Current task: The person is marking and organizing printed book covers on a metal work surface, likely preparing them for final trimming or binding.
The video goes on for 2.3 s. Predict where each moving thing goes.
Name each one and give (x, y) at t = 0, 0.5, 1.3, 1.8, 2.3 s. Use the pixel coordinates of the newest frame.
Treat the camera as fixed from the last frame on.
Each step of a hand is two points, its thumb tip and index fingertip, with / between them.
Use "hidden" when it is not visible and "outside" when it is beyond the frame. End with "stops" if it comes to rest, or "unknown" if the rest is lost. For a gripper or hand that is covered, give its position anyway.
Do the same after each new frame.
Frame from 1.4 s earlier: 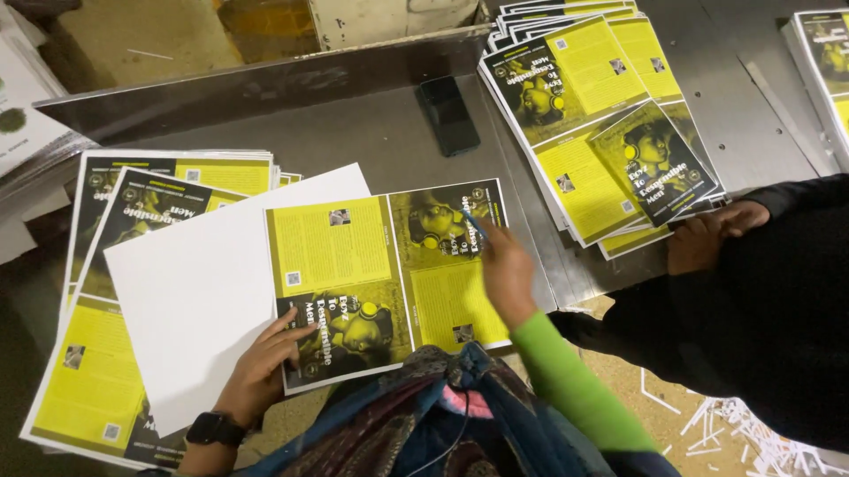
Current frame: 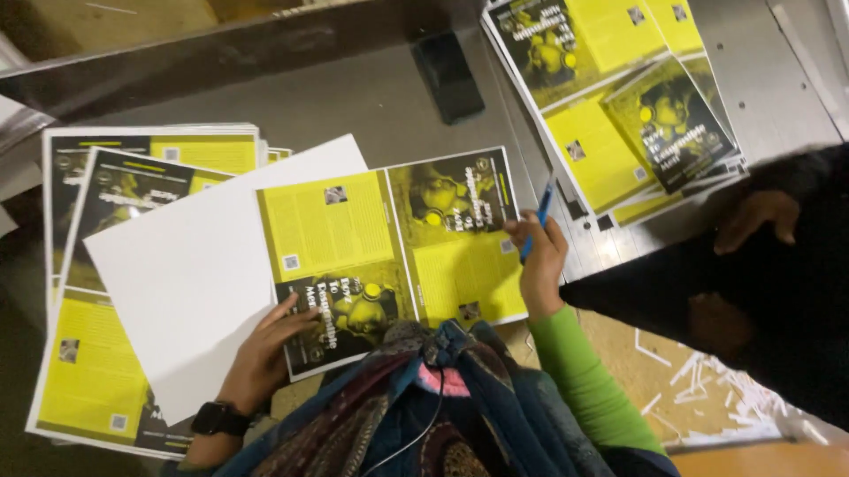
blue pen: (539, 219) (554, 275) (496, 262) (496, 262) (542, 270)
right hand: (531, 218)/(520, 215) (560, 301)/(562, 268) (509, 291)/(518, 261) (509, 290)/(517, 259) (566, 280)/(532, 258)

